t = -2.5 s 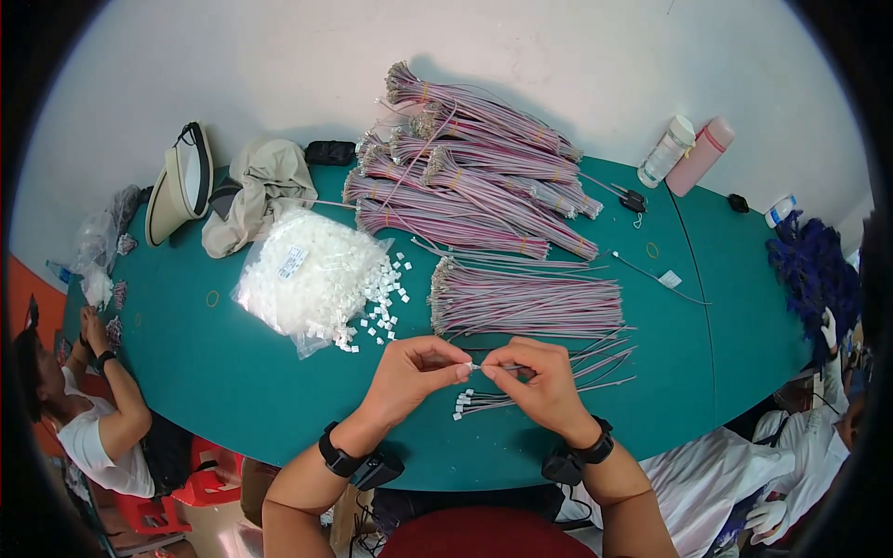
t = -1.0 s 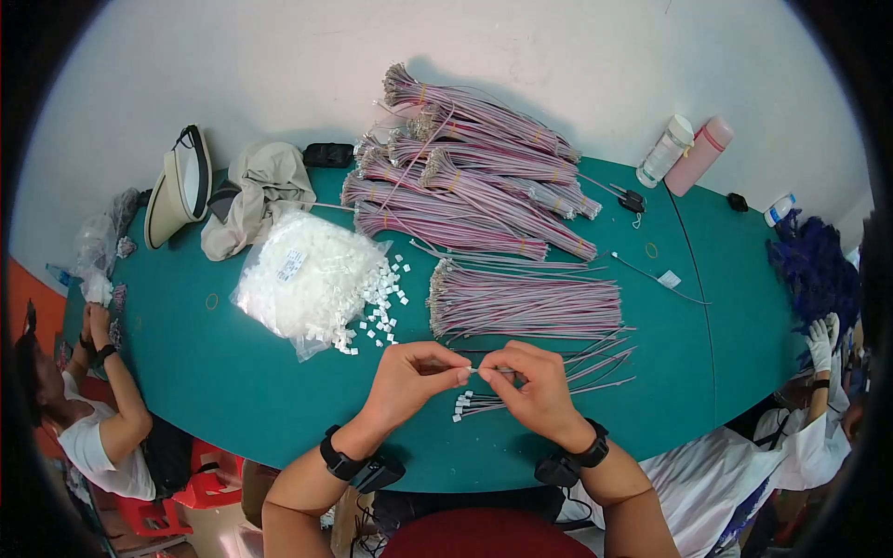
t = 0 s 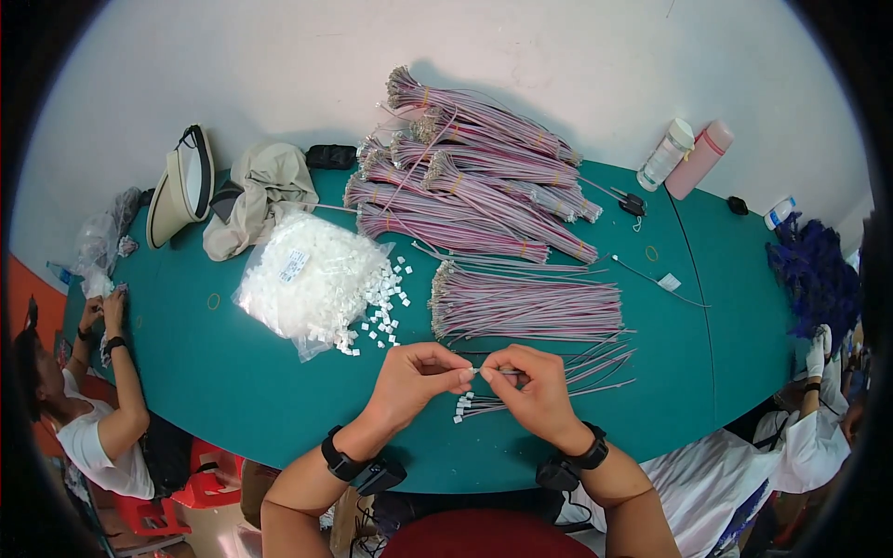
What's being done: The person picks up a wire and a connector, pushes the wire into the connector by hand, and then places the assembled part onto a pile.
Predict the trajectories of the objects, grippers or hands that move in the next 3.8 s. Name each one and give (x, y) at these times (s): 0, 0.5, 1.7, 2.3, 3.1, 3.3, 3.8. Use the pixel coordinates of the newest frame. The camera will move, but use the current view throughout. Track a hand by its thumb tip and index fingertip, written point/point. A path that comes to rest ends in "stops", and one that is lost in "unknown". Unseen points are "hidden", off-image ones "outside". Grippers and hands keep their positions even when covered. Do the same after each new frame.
small white connector: (470, 371) (472, 374) (472, 376) (472, 374) (472, 374) (472, 371) (473, 397)
left hand: (466, 373)/(468, 365) (468, 374)/(467, 367) (469, 379)/(471, 371) (469, 376)/(473, 366) (470, 378)/(471, 367) (467, 370)/(471, 365) (470, 394)/(470, 385)

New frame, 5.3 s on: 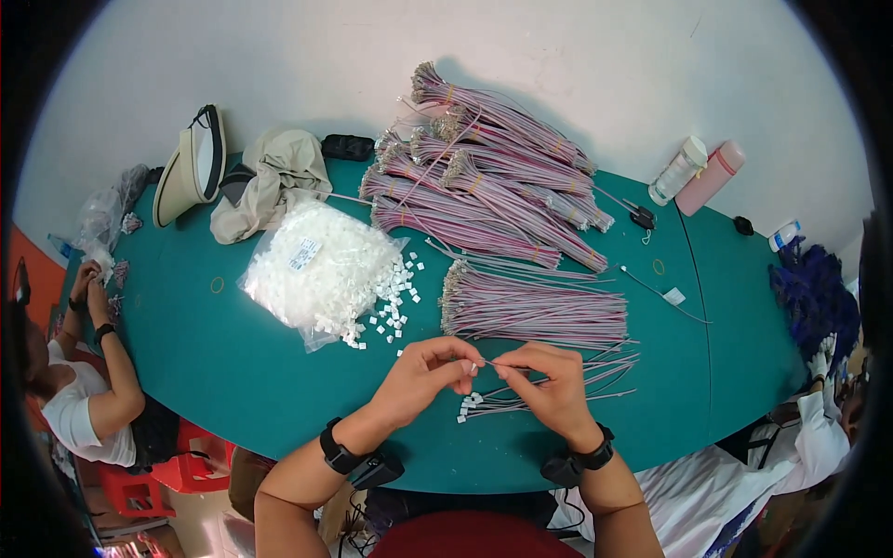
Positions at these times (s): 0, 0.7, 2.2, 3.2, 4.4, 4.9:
pink and grey wire: (558, 367) (555, 371) (563, 385) stops

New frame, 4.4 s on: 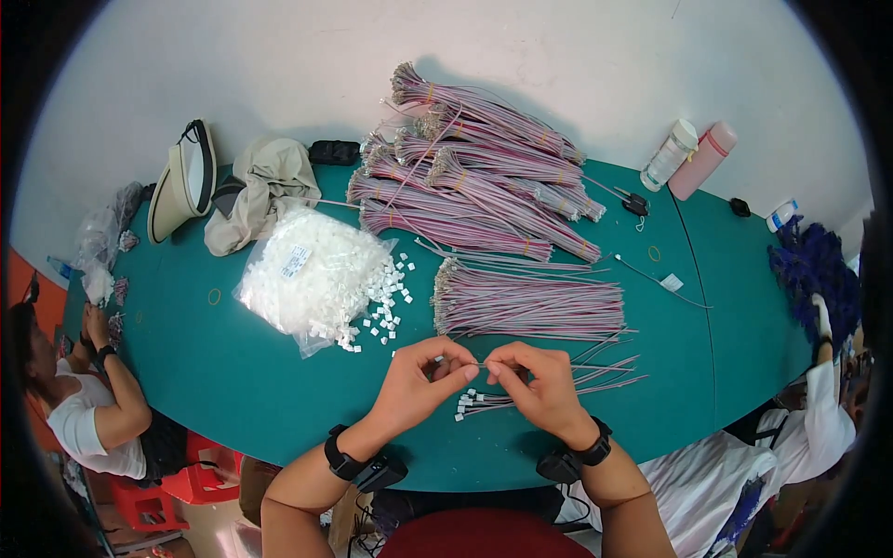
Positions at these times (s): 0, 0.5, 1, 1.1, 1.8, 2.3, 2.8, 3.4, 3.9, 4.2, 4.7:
left hand: (474, 371)/(472, 367) (472, 372)/(468, 367) (474, 376)/(472, 366) (471, 373)/(472, 361) (456, 355)/(469, 360) (465, 361)/(474, 346) (462, 359)/(472, 350) (464, 361)/(468, 344) (465, 362)/(466, 350) (463, 363)/(471, 350) (465, 364)/(475, 349)

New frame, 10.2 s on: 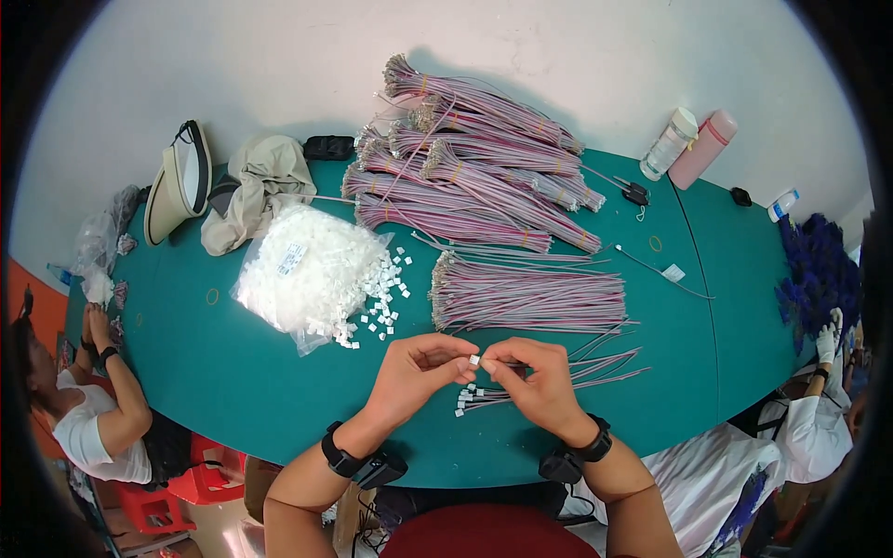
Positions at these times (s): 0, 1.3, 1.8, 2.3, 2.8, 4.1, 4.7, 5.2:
small white connector: (474, 360) (471, 387) stops
pink and grey wire: hidden (535, 332) (547, 338) (548, 349) (548, 354) (552, 357) stops
small white connector: hidden (402, 351) hidden hidden hidden hidden hidden (464, 358)
left hand: (469, 363)/(474, 352) (395, 353)/(397, 341) (458, 350)/(460, 344) (465, 359)/(471, 352) (462, 357)/(464, 351) (465, 361)/(463, 357) (467, 364)/(463, 359) (463, 357)/(471, 353)
right hand: (488, 365)/(487, 359) (508, 336)/(509, 327) (505, 348)/(506, 342) (497, 359)/(497, 349) (493, 365)/(492, 357) (490, 363)/(490, 357) (484, 362)/(486, 356) (491, 364)/(493, 360)

